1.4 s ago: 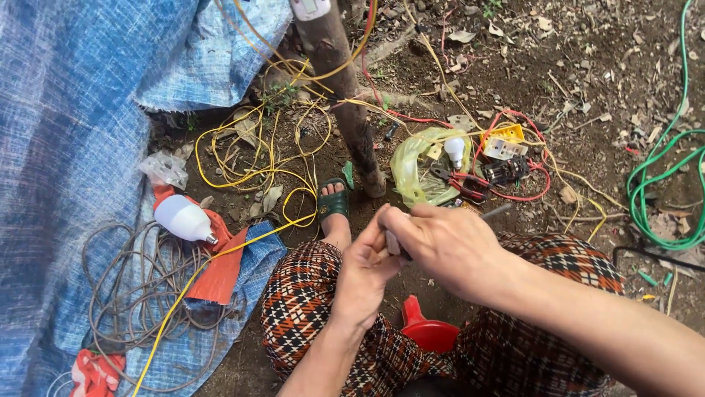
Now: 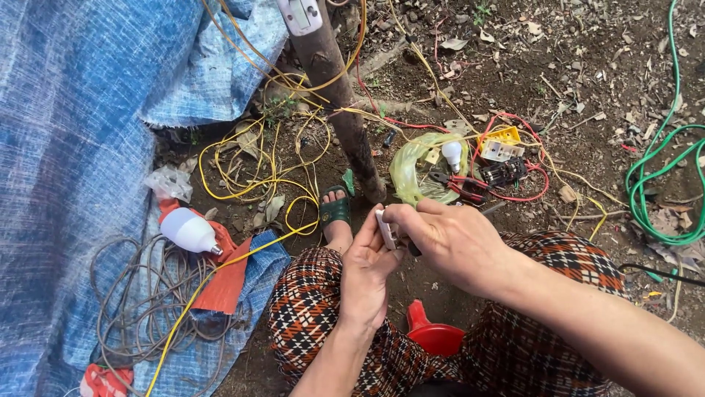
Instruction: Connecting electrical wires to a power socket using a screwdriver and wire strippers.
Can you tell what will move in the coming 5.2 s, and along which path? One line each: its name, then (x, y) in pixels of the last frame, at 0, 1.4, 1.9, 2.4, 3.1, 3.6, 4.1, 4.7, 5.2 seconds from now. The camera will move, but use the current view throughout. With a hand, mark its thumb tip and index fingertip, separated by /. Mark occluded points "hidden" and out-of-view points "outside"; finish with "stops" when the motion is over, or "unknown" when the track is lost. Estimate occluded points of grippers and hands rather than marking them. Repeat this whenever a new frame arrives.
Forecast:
small white power socket: (386, 229) (389, 203) (397, 207) (401, 226) stops
dark-handled screwdriver: (441, 234) (443, 213) (451, 220) (462, 230) (469, 258) (472, 249) (482, 250) (479, 252) (469, 258)
left hand: (403, 255)/(382, 206) (394, 232)/(375, 200) (409, 246)/(388, 205) (412, 255)/(396, 204) stops
right hand: (412, 234)/(393, 211) (398, 214)/(391, 214) (417, 224)/(403, 219) (429, 254)/(439, 217) (454, 310)/(466, 258) (443, 278)/(463, 246) (454, 287)/(468, 246) (449, 288)/(468, 249) (435, 283)/(458, 252)

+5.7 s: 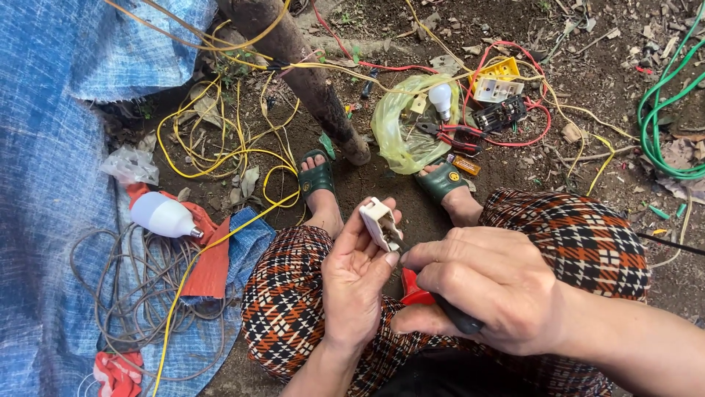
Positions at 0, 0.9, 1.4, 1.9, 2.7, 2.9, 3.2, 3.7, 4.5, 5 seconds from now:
small white power socket: (381, 225) (378, 226) (387, 229) (388, 229) (389, 229) (388, 229) (387, 227) (381, 228) (373, 163) (384, 159)
dark-handled screwdriver: (441, 296) (451, 293) (453, 291) (461, 297) (455, 288) (462, 292) (455, 291) (428, 289) (432, 260) (440, 242)
left hand: (396, 264)/(372, 202) (396, 265)/(371, 201) (399, 270)/(382, 203) (400, 269)/(383, 203) (400, 268)/(383, 203) (398, 271)/(382, 203) (398, 268)/(380, 202) (395, 266)/(373, 206) (381, 205)/(373, 148) (388, 204)/(383, 146)
right hand: (395, 326)/(425, 286) (405, 333)/(432, 286) (404, 327)/(434, 284) (410, 328)/(441, 290) (407, 318)/(442, 281) (412, 322)/(444, 283) (409, 322)/(440, 285) (416, 334)/(435, 321) (416, 300)/(422, 253) (422, 281)/(433, 239)

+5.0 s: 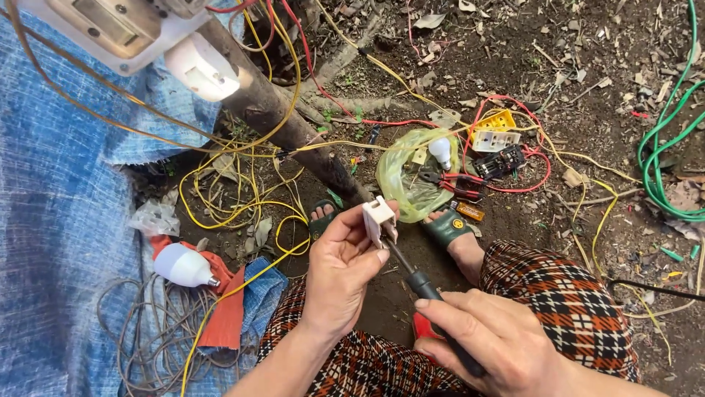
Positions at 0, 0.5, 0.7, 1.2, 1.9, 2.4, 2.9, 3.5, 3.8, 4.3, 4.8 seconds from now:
small white power socket: (379, 222) (381, 226) (382, 228) (375, 227) (382, 230) (384, 230) (386, 231) (391, 232) (392, 232) (387, 230) (395, 234)
dark-handled screwdriver: (434, 305) (434, 306) (434, 303) (441, 307) (440, 304) (446, 311) (447, 312) (452, 312) (453, 312) (447, 307) (454, 310)
left hand: (385, 265)/(378, 209) (389, 268)/(381, 211) (390, 269)/(381, 213) (385, 266)/(375, 211) (391, 272)/(384, 216) (390, 273)/(385, 215) (392, 274)/(387, 216) (395, 274)/(388, 217) (393, 274)/(389, 217) (389, 272)/(385, 216) (391, 273)/(391, 221)
right hand: (418, 344)/(426, 304) (418, 339)/(426, 302) (418, 338)/(425, 299) (426, 346)/(432, 306) (422, 341)/(428, 302) (431, 347)/(437, 307) (435, 349)/(441, 311) (438, 348)/(444, 309) (445, 341)/(444, 312) (457, 346)/(432, 319) (469, 346)/(443, 325)

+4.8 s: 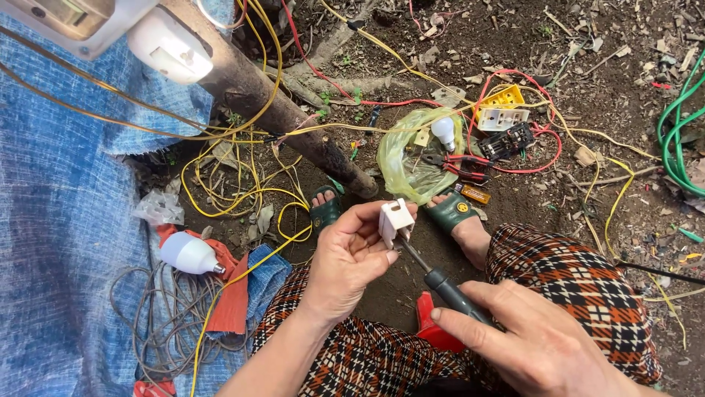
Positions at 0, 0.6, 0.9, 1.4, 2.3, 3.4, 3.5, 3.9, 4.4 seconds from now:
small white power socket: (395, 223) (397, 222) (408, 227) (413, 228) stops
left hand: (391, 263)/(392, 209) (395, 262)/(394, 207) (399, 263)/(405, 211) (403, 264)/(410, 213) stops
right hand: (471, 339)/(444, 317) (473, 339)/(443, 316) (477, 343)/(448, 320) (476, 351)/(448, 324) (456, 339)/(449, 310) (452, 341)/(447, 318) (453, 340)/(447, 317) (455, 339)/(448, 315) (459, 338)/(452, 314)

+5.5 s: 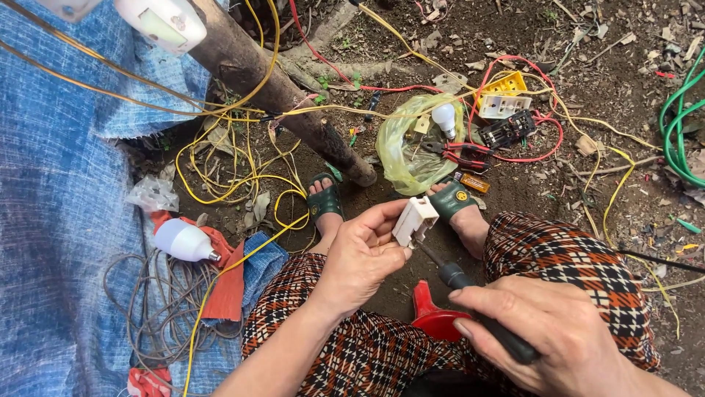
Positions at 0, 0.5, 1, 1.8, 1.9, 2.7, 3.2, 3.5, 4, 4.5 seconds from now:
small white power socket: (415, 222) (415, 221) (417, 222) (417, 220) (414, 219) (402, 218) (420, 220) (428, 200) (430, 197) (434, 200)
dark-handled screwdriver: (475, 300) (473, 290) (475, 296) (487, 286) (495, 285) (492, 303) (489, 299) (494, 271) (500, 285) (495, 270)
left hand: (404, 258)/(413, 206) (403, 260)/(412, 207) (405, 259)/(416, 206) (405, 258)/(415, 204) (404, 254)/(411, 201) (411, 249)/(404, 185) (434, 259)/(431, 191) (441, 237)/(438, 171) (444, 232)/(441, 166) (447, 236)/(444, 171)
right hand: (466, 327)/(460, 298) (462, 318)/(458, 288) (464, 322)/(461, 294) (473, 308)/(472, 278) (481, 308)/(483, 276) (471, 306)/(479, 290) (467, 295)/(479, 280) (464, 266)/(473, 252) (483, 272)/(492, 264) (474, 261)/(484, 253)

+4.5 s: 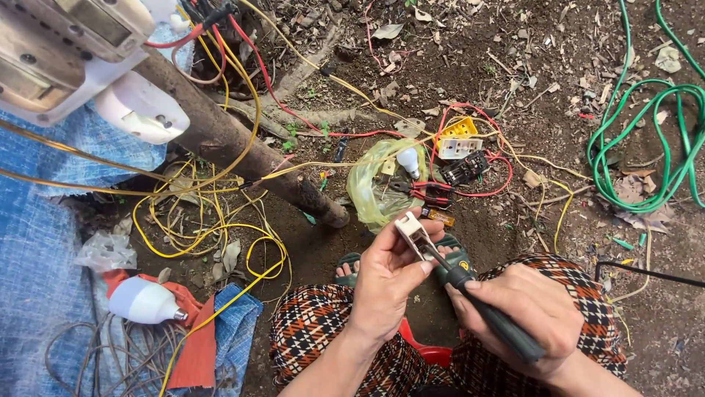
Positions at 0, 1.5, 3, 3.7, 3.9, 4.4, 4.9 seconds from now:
dark-handled screwdriver: (480, 300) (469, 305) (487, 308) (483, 311) (485, 310) (480, 316) (486, 319)
left hand: (430, 270)/(421, 209) (426, 270)/(418, 211) (428, 278)/(426, 216) (427, 282)/(429, 221) (427, 281)/(428, 220) stops
right hand: (460, 293)/(468, 285) (454, 298)/(460, 289) (463, 300)/(472, 291) (459, 302)/(468, 293) (462, 303)/(470, 295) (461, 305)/(465, 299) (468, 310)/(470, 301)

